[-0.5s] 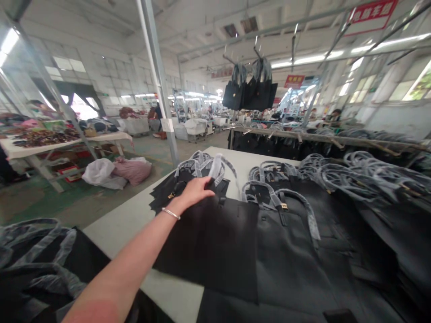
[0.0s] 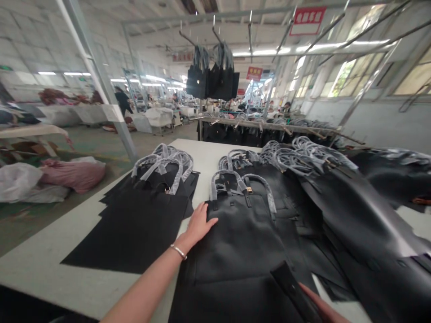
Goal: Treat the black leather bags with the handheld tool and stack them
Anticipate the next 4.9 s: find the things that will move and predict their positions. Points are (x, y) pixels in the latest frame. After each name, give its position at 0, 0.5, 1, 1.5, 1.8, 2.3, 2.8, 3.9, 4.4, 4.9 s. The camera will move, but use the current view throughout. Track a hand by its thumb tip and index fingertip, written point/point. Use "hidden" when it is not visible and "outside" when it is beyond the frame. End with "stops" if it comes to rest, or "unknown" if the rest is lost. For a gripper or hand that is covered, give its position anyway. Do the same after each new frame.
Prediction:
black handheld tool with hose: hidden (340, 317) outside outside outside (334, 288) (338, 282) (278, 280) (270, 272) (260, 278)
black leather bag panel: (236, 256) (268, 264) (271, 294) (262, 299) (259, 301) (252, 295) (252, 299) (238, 300) (242, 304) (232, 303)
left hand: (215, 219)/(208, 206) (230, 210)/(227, 207) (233, 229)/(231, 225) (235, 233)/(233, 227) (238, 243)/(237, 235) (240, 251)/(241, 244) (240, 251)/(241, 243) (240, 233)/(245, 236) (244, 236)/(249, 237) (221, 265)/(214, 252)

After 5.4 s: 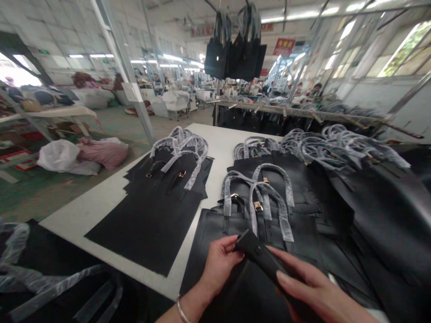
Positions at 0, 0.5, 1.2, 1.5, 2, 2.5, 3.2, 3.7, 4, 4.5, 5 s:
black handheld tool with hose: (268, 262) (278, 254) (376, 289) outside (364, 315) (357, 310) (311, 300) (323, 294) (313, 302) (314, 299) (291, 277)
black leather bag panel: (249, 292) (254, 286) (224, 272) (261, 309) (249, 297) stops
left hand: (248, 255)/(248, 238) (255, 256)/(257, 240) (289, 190)/(290, 181) (309, 272)/(301, 274) (291, 311)/(293, 280) (293, 313)/(294, 280) outside/(290, 313) outside outside outside outside
right hand: (271, 263)/(262, 245) (281, 266)/(269, 244) (395, 297)/(369, 269) outside/(390, 306) (347, 282)/(344, 292) (345, 288)/(335, 288) (308, 292)/(294, 278) (326, 297)/(317, 281) (313, 296)/(301, 282) (313, 300)/(305, 286) (291, 280)/(286, 264)

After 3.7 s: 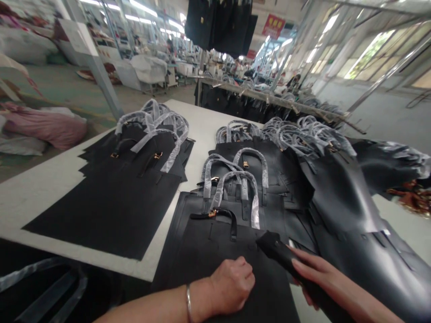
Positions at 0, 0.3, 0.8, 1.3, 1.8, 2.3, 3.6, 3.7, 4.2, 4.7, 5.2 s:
black handheld tool with hose: (286, 257) (278, 263) (279, 261) (262, 247) (254, 251) (256, 247) (218, 238) (226, 227) (264, 248) (268, 256) (271, 252)
black leather bag panel: (226, 272) (226, 272) (226, 272) (226, 272) (226, 272) (226, 272) (226, 272) (226, 272) (226, 272) (234, 275) (239, 277)
left hand: (250, 288)/(249, 283) (252, 288)/(247, 286) (252, 290)/(247, 288) (252, 295)/(247, 289) (251, 295)/(247, 289) (250, 300)/(246, 291) (249, 300)/(245, 297) (249, 292)/(244, 290) (222, 213)/(221, 219) (240, 233)/(243, 246) (248, 244)/(246, 250)
right hand: (289, 258)/(282, 247) (279, 259)/(269, 249) (279, 262)/(272, 252) (263, 249)/(259, 236) (255, 250)/(249, 245) (257, 246)/(253, 239) (214, 236)/(212, 219) (224, 231)/(220, 211) (268, 267)/(261, 233) (269, 274)/(258, 243) (277, 272)/(267, 242)

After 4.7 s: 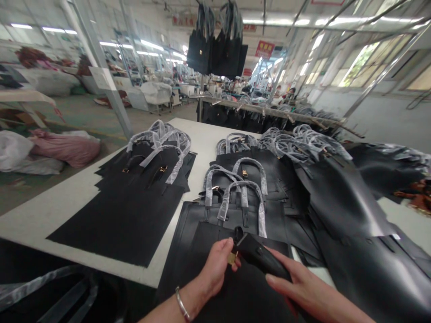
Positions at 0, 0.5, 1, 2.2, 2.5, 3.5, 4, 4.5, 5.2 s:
black handheld tool with hose: (264, 258) (268, 254) (268, 261) (263, 253) (243, 243) (290, 254) (312, 259) (280, 249) (296, 251)
black leather bag panel: (236, 283) (241, 284) (239, 284) (226, 279) (227, 269) (149, 194) (137, 191) stops
left hand: (237, 237)/(241, 251) (245, 248)/(245, 255) (249, 272)/(248, 256) (210, 234)/(206, 224) (206, 227)/(205, 224) (129, 166)/(124, 156) (163, 205)/(164, 193) (242, 235)/(238, 218) (248, 258)/(245, 234)
right hand: (265, 275)/(256, 247) (273, 273)/(265, 246) (272, 283)/(264, 252) (263, 268)/(259, 240) (242, 255)/(236, 232) unknown

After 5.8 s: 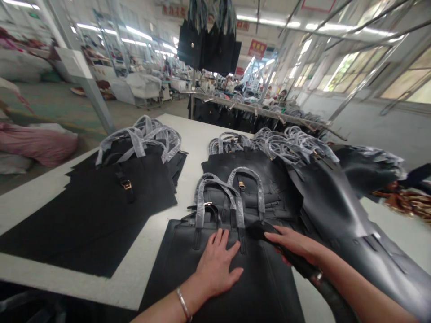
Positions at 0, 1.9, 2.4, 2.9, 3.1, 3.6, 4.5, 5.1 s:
black handheld tool with hose: (276, 240) (219, 240) (194, 235) (190, 234) (202, 222) (331, 317) outside (350, 321)
black leather bag panel: (219, 274) (219, 274) (219, 274) (219, 274) (219, 274) (219, 274) (225, 262) (229, 270)
left hand: (243, 270)/(240, 242) (250, 304)/(246, 272) (249, 284)/(247, 274) (250, 272)/(249, 263) (252, 286)/(248, 260) (245, 243)/(245, 228) (202, 220)/(193, 213) unknown
right hand: (262, 229)/(263, 235) (215, 242)/(214, 234) (183, 237)/(186, 240) (177, 235)/(180, 235) (195, 228)/(195, 216) (322, 321)/(317, 302) outside/(354, 307) outside/(341, 304)

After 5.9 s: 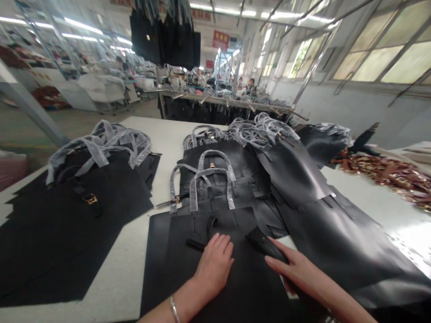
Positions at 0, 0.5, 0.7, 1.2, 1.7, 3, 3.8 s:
black handheld tool with hose: (271, 250) (253, 237) (253, 238) (249, 228) hidden (252, 251) (242, 232)
black leather bag panel: (219, 269) (211, 261) (211, 261) (211, 261) (217, 255) (224, 263) (222, 254)
left hand: (230, 257)/(234, 245) (232, 262)/(234, 248) (232, 264)/(234, 248) (206, 241)/(205, 233) (209, 227)/(215, 241) (226, 253)/(225, 247) (223, 262)/(227, 247)
right hand: (267, 257)/(264, 240) (246, 239)/(245, 231) (245, 238)/(244, 233) (244, 232)/(245, 220) unknown

